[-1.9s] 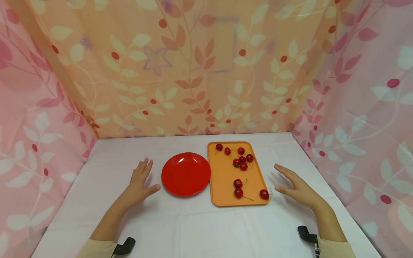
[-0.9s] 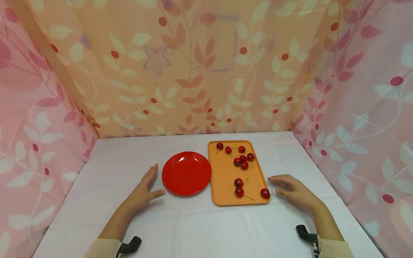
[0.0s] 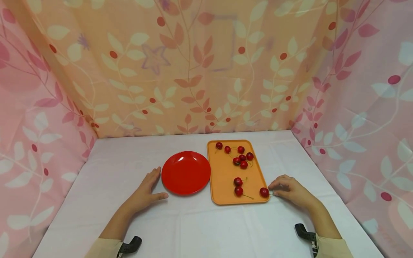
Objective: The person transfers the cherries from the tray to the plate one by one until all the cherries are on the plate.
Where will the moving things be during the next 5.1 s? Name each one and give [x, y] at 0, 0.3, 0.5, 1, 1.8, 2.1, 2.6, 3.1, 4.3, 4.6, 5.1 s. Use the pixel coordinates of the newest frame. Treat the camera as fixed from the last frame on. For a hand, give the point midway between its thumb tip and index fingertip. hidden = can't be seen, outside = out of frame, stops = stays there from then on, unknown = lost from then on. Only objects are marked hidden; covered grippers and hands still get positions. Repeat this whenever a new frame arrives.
red cherry with stem: [264, 192] [264, 191] [263, 189] [262, 188] [259, 182] [253, 178] [240, 172] [224, 166] [191, 180] stops
right hand: [272, 192] [272, 193] [273, 193] [273, 194] [262, 181] [256, 176] [241, 168] [223, 161] [190, 175] [188, 179] [187, 178]

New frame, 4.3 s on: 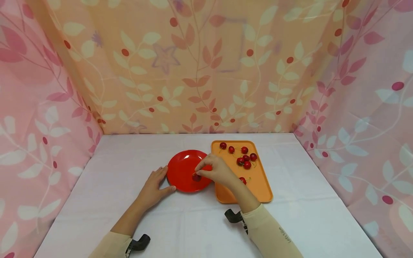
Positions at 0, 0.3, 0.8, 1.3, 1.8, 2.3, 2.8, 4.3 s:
right hand: [195, 173] [193, 177] [193, 175] [199, 172] [204, 173] [221, 176] [237, 178] [251, 180]

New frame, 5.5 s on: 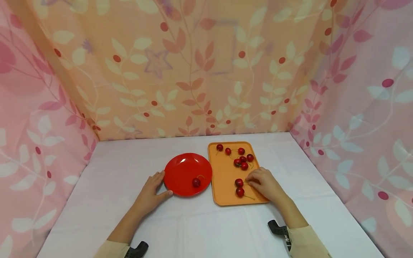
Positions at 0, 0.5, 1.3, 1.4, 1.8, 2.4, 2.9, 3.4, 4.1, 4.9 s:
red cherry with stem: [239, 183] [239, 182] [240, 177] [240, 176] [241, 172] [237, 168] [230, 164] [221, 163] [206, 161] [189, 173]
right hand: [247, 183] [247, 183] [249, 178] [249, 178] [250, 175] [248, 171] [239, 167] [230, 165] [215, 161] [196, 168]

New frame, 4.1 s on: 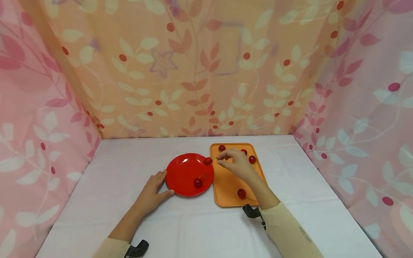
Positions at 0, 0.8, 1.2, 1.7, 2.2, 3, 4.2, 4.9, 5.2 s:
red cherry with stem: [208, 161] [191, 172] [189, 179] stops
right hand: [217, 161] [198, 168] [195, 173] [195, 173] [196, 173] [195, 175] [220, 167] [239, 179] [247, 182]

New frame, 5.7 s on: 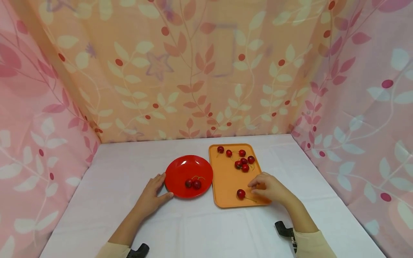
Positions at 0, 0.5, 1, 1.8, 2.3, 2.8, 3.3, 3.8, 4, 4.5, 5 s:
red cherry with stem: [241, 193] [241, 193] [242, 192] [239, 192] [238, 193] [238, 193] [238, 193] [238, 193] [237, 193] [235, 190] [235, 187]
right hand: [251, 191] [251, 198] [251, 199] [245, 199] [241, 196] [247, 199] [250, 198] [250, 196] [250, 194] [249, 190] [249, 187]

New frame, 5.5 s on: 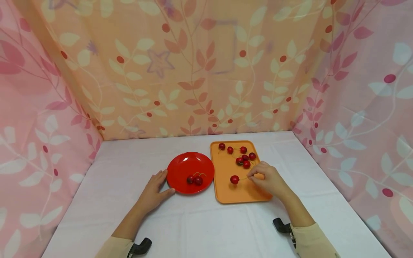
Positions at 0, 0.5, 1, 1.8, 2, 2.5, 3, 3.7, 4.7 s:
red cherry with stem: [234, 179] [229, 174] [221, 169] [204, 164] [200, 163] [193, 167] [192, 172] [193, 174] [195, 173]
right hand: [248, 179] [242, 171] [233, 164] [215, 156] [211, 155] [203, 159] [200, 164] [201, 167] [220, 159]

